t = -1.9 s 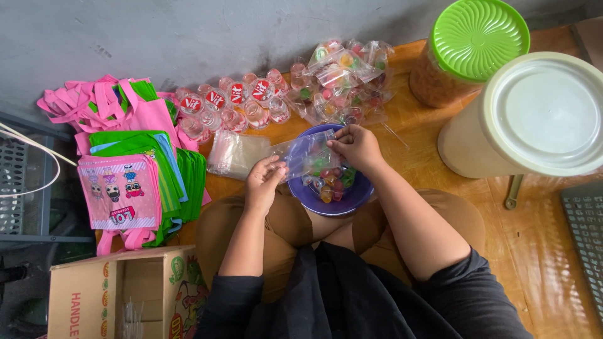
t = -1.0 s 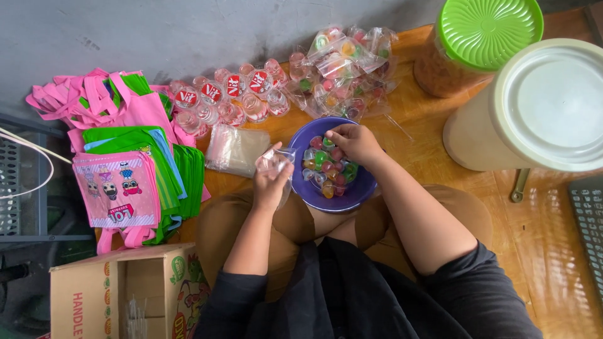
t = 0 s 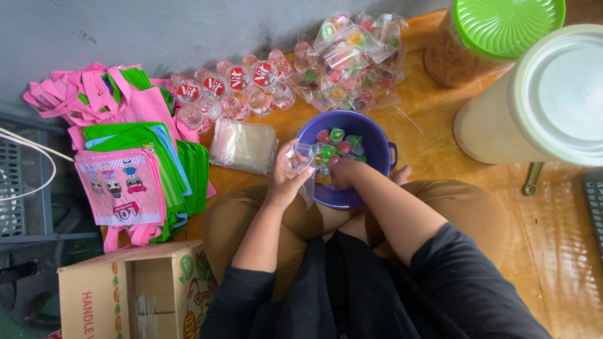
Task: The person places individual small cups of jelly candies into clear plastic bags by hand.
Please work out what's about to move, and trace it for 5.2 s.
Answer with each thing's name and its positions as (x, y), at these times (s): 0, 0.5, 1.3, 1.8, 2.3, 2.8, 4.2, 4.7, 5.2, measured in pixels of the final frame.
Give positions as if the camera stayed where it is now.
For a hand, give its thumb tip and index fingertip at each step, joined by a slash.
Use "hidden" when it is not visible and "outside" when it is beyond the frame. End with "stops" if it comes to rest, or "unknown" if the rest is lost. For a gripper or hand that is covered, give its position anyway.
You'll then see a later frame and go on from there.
clear plastic zip bag: (301, 169) (294, 165) (307, 165) (292, 174) (295, 158) (294, 169) (308, 193) (306, 166) (313, 168)
orange jelly cup: hidden hidden hidden (305, 178) (304, 176) (303, 173) (306, 199) (312, 189) (318, 178)
green jelly cup: hidden hidden hidden hidden (321, 121) (305, 190) (310, 212) (308, 197) (306, 182)
left hand: (313, 169)/(296, 140) (303, 164)/(293, 140) (315, 172)/(307, 148) (278, 158)/(287, 138) (310, 167)/(302, 145) (291, 157)/(290, 142) (309, 188)/(319, 167) (333, 178)/(322, 163) (310, 163)/(313, 159)
right hand: (329, 189)/(335, 181) (321, 140)/(319, 136) (303, 155)/(304, 136) (341, 183)/(342, 164) (312, 130)/(313, 112) (323, 175)/(322, 170) (324, 190)/(313, 182) (320, 168)/(329, 162) (333, 160)/(333, 153)

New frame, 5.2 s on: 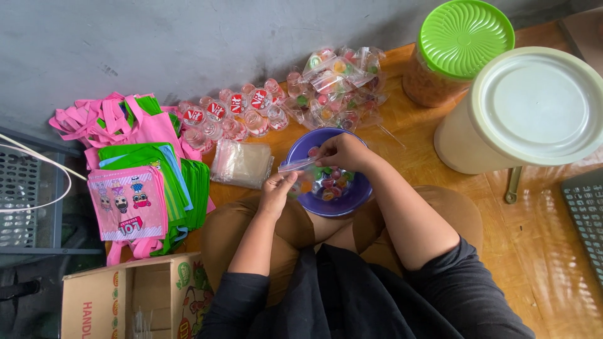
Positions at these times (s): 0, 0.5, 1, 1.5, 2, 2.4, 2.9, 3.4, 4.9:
clear plastic zip bag: (301, 177) (305, 178) (306, 182) (304, 183) (324, 172) (333, 62) (358, 59) stops
clear plastic zip bag: hidden hidden hidden hidden hidden (239, 157) (241, 158) (242, 157) (291, 164)
orange jelly cup: (305, 186) (302, 183) (301, 183) (305, 183) (333, 176) hidden hidden hidden hidden
green jelly cup: (295, 189) (292, 185) (292, 187) (292, 188) (325, 184) hidden hidden hidden hidden
left hand: (298, 172)/(301, 169) (288, 170)/(288, 166) (292, 171)/(292, 168) (288, 170)/(289, 169) (290, 170)/(295, 162) (244, 149)/(236, 148) (259, 168)/(252, 165) (257, 163)/(254, 163) (273, 161)/(272, 165)
right hand: (317, 168)/(319, 163) (309, 170)/(310, 161) (294, 174)/(299, 170) (299, 171)/(304, 171) (331, 152)/(338, 150) (351, 109)/(347, 95) (336, 121)/(333, 104) (325, 131)/(323, 126) (305, 147)/(312, 152)

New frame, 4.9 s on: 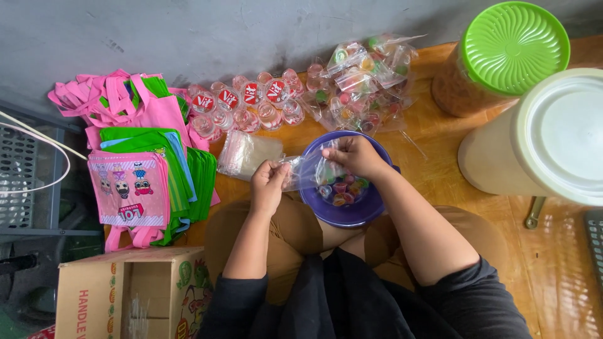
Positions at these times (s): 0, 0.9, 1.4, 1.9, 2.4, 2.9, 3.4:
clear plastic zip bag: (306, 170) (319, 163) (322, 210) (295, 191) (286, 184) (290, 186) (284, 178)
left hand: (286, 165)/(285, 169) (289, 167)/(297, 159) (324, 215)/(329, 171) (293, 164)/(293, 154) (282, 162)/(274, 146) (276, 163)/(279, 145) (263, 162)/(269, 148)
right hand: (323, 155)/(331, 161) (342, 157)/(344, 149) (332, 201)/(328, 195) (355, 138)/(354, 131) (345, 197)/(342, 183) (307, 199)/(304, 181) (319, 187)/(315, 168)

